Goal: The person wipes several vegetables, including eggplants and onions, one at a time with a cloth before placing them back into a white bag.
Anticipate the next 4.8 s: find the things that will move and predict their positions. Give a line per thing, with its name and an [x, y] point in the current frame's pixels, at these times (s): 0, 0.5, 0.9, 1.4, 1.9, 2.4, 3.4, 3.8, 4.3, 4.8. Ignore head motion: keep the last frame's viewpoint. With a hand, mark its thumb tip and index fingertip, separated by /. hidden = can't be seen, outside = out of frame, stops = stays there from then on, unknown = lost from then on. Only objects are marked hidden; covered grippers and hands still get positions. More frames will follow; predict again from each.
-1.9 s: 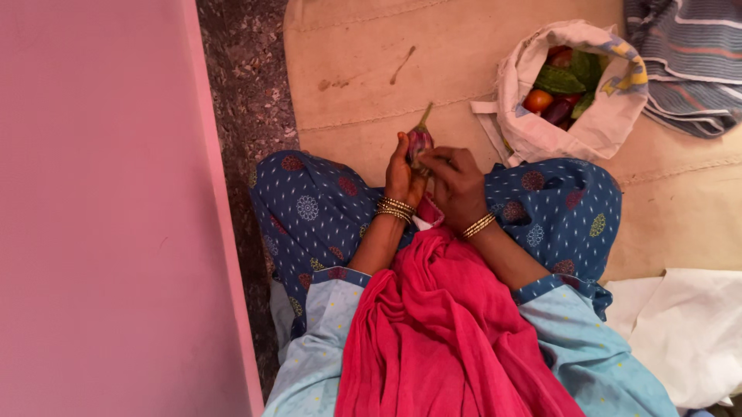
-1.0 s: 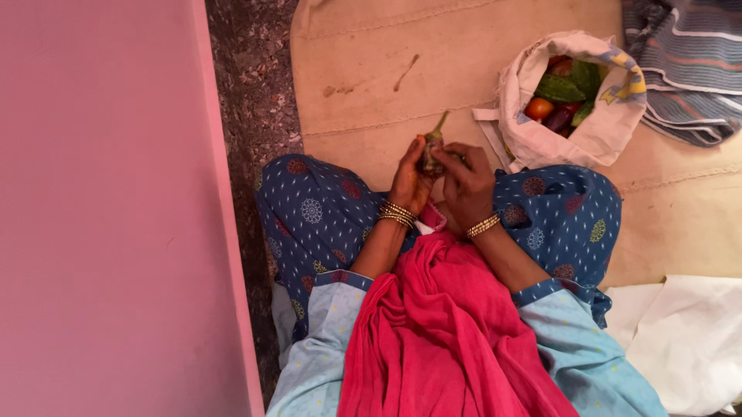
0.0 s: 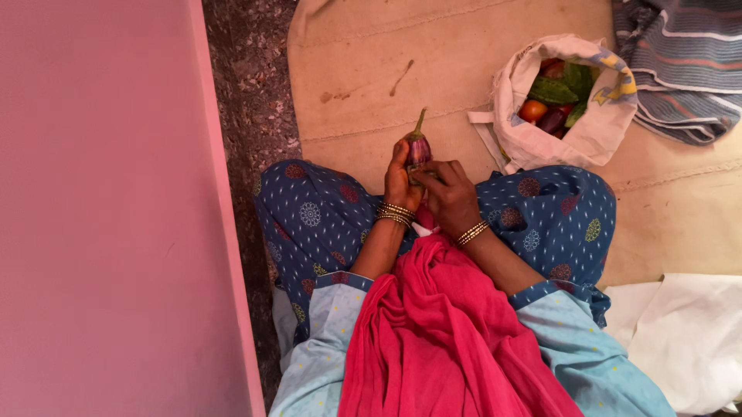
striped purple eggplant with thick green stem: [419, 149] [438, 167] [436, 169] [417, 148] [413, 148] [423, 157] [418, 139] [434, 152] [433, 153] [421, 141]
small green checked cloth: [417, 177] [449, 137] [452, 136] [416, 165] [412, 168] [428, 144] [422, 161] [442, 143] [436, 142] [417, 166]
left hand: [402, 141]/[412, 136] [426, 149]/[443, 144] [425, 149]/[445, 151] [402, 141]/[417, 143] [392, 141]/[415, 143] [412, 140]/[426, 136] [396, 131]/[417, 123] [420, 136]/[433, 133] [419, 137]/[431, 134] [402, 131]/[422, 136]
right hand: [430, 187]/[415, 173] [463, 147]/[453, 129] [461, 140]/[458, 124] [427, 179]/[415, 166] [423, 186]/[407, 169] [445, 159]/[433, 144] [440, 173]/[428, 162] [456, 143]/[445, 128] [452, 148]/[440, 134] [431, 179]/[420, 166]

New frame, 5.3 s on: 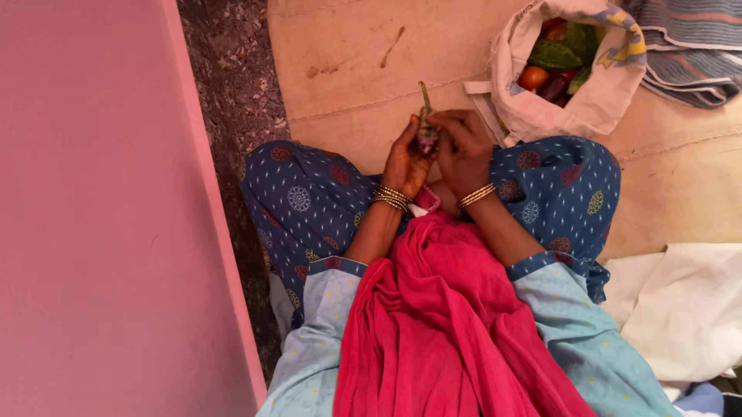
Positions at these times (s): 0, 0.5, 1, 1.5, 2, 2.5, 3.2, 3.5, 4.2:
striped purple eggplant with thick green stem: [427, 136] [417, 122] [428, 153] [426, 154] [417, 148] [410, 133] [418, 142] [411, 124] [366, 52]
small green checked cloth: [429, 126] [417, 139] [453, 119] [484, 105] [427, 136] [411, 147] [431, 127] [428, 136] [379, 31]
left hand: [412, 120]/[426, 119] [403, 117]/[416, 108] [423, 125]/[437, 129] [424, 132]/[443, 144] [407, 126]/[422, 122] [387, 122]/[416, 119] [402, 121]/[420, 122] [393, 109]/[409, 113] [369, 45]/[356, 26]
right hand: [445, 131]/[434, 117] [434, 146]/[422, 135] [465, 112]/[454, 100] [496, 93]/[484, 92] [440, 142]/[427, 123] [429, 158]/[413, 143] [442, 133]/[432, 114] [428, 136]/[424, 119] [380, 27]/[377, 10]

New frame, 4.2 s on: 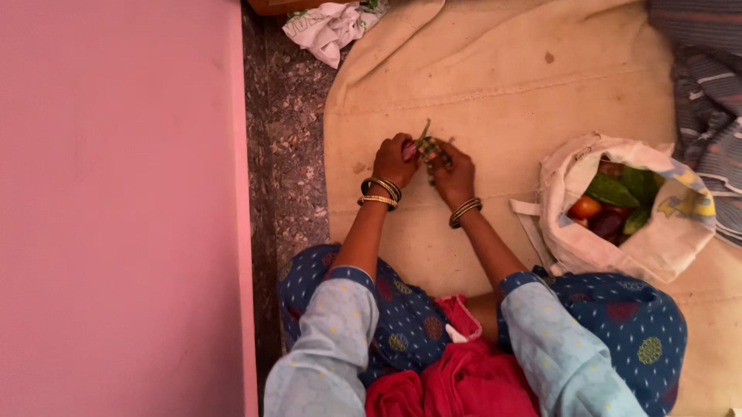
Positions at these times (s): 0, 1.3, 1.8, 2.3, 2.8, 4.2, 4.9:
striped purple eggplant with thick green stem: [412, 149] [420, 147] [393, 153] stops
small green checked cloth: [434, 155] [460, 256] [491, 253] [674, 205] [648, 200] [505, 276] [495, 279]
dark purple eggplant with thin stem: [606, 224] [606, 224] [606, 224] hidden hidden [479, 253] [475, 266]
left hand: [419, 158]/[410, 140] [445, 231]/[431, 176] [511, 219]/[498, 182] [616, 217]/[620, 218] [610, 200]/[614, 203] [473, 246]/[476, 237] [467, 247]/[483, 261]
right hand: [435, 152]/[435, 136] [471, 261]/[463, 247] [497, 263]/[486, 251] [686, 218]/[690, 199] [664, 209]/[669, 194] [501, 278]/[505, 258] [503, 283]/[499, 263]

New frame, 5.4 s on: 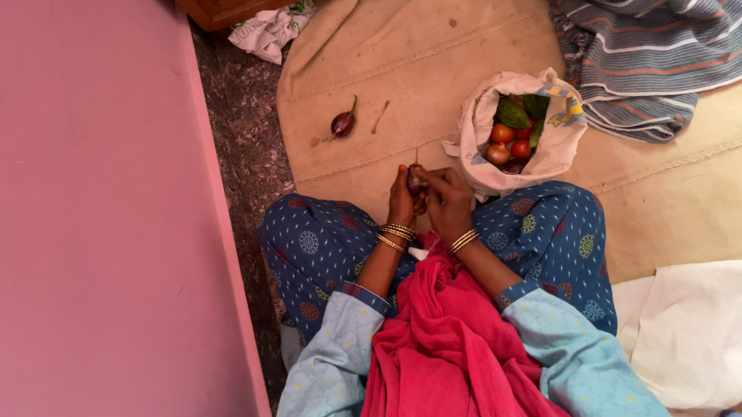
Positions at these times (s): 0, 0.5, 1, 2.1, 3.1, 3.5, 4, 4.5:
small green checked cloth: [419, 180] [430, 179] [414, 187] [417, 180] [466, 164] [455, 158] [447, 169] [427, 166]
dark purple eggplant with thin stem: [415, 180] [427, 185] [414, 173] [413, 164] [441, 187] [439, 187] [426, 162] [418, 161]
left hand: [403, 166]/[422, 179] [416, 168]/[429, 171] [401, 164]/[419, 164] [405, 164]/[415, 159] [442, 184]/[446, 176] [437, 184]/[442, 179] [420, 164]/[425, 152] [411, 163]/[422, 154]
right hand: [432, 188]/[421, 171] [442, 182]/[433, 166] [430, 195]/[416, 181] [432, 184]/[420, 171] [466, 150]/[463, 144] [450, 157]/[447, 149] [444, 168]/[443, 155] [435, 175]/[431, 156]

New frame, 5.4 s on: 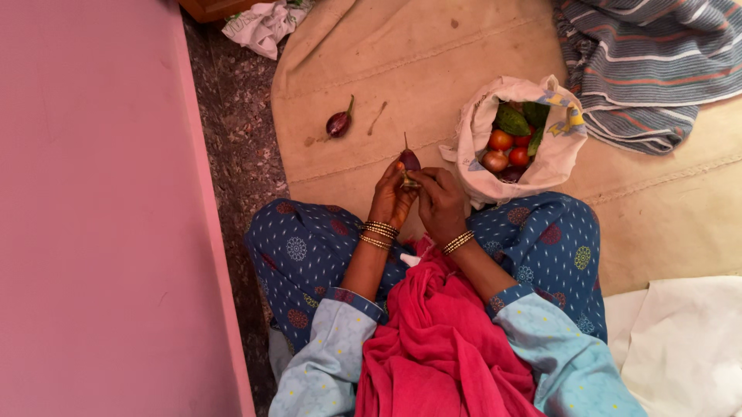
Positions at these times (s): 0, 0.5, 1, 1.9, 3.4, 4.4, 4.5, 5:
small green checked cloth: [410, 182] [419, 173] [427, 171] [411, 185] [427, 163] [450, 151] [450, 152] [458, 165]
dark purple eggplant with thin stem: [409, 163] [416, 172] [419, 165] [411, 165] [426, 173] [438, 177] [438, 179] [436, 185]
left hand: [400, 168]/[408, 158] [407, 171]/[417, 162] [411, 168]/[418, 157] [400, 166]/[407, 155] [414, 171]/[425, 160] [425, 171]/[438, 165] [427, 172]/[439, 167] [424, 181]/[436, 173]
right hand: [423, 186]/[413, 173] [433, 180]/[423, 165] [439, 173]/[433, 160] [423, 190]/[412, 177] [442, 169]/[431, 155] [450, 151]/[448, 139] [451, 152]/[448, 144] [458, 164]/[458, 153]

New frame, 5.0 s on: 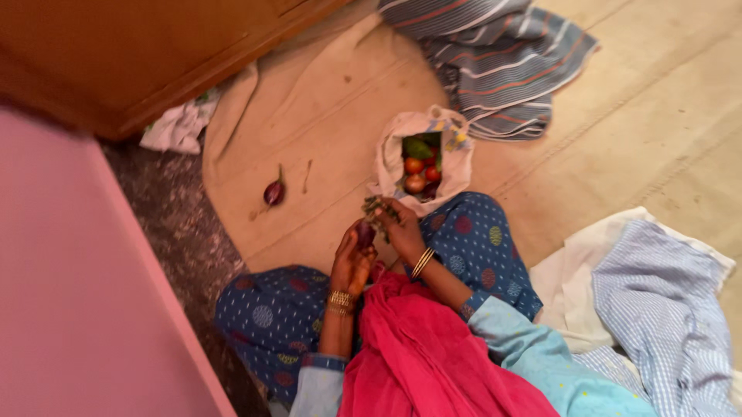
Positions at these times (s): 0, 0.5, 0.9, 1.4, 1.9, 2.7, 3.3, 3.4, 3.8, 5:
small green checked cloth: [377, 211] [378, 233] [364, 243] [352, 257] [363, 258] [361, 249] [370, 256] [372, 245] [358, 266] [382, 233]
dark purple eggplant with thin stem: [365, 234] [366, 240] [358, 247] [351, 239] [351, 238] [359, 246] [362, 239] [364, 246] [355, 239] [372, 257]
left hand: [353, 234]/[362, 223] [356, 246]/[362, 228] [348, 253]/[355, 231] [340, 251]/[348, 231] [340, 249]/[345, 227] [357, 256]/[356, 235] [353, 247]/[359, 226] [356, 252]/[360, 231] [347, 246]/[348, 228] [365, 256]/[367, 241]
right hand: [377, 210]/[374, 200] [383, 234]/[378, 224] [372, 247]/[361, 235] [368, 255]/[353, 246] [375, 258]/[362, 249] [377, 249]/[363, 238] [386, 256]/[372, 248] [380, 247]/[369, 237] [374, 266]/[358, 257] [382, 238]/[379, 223]

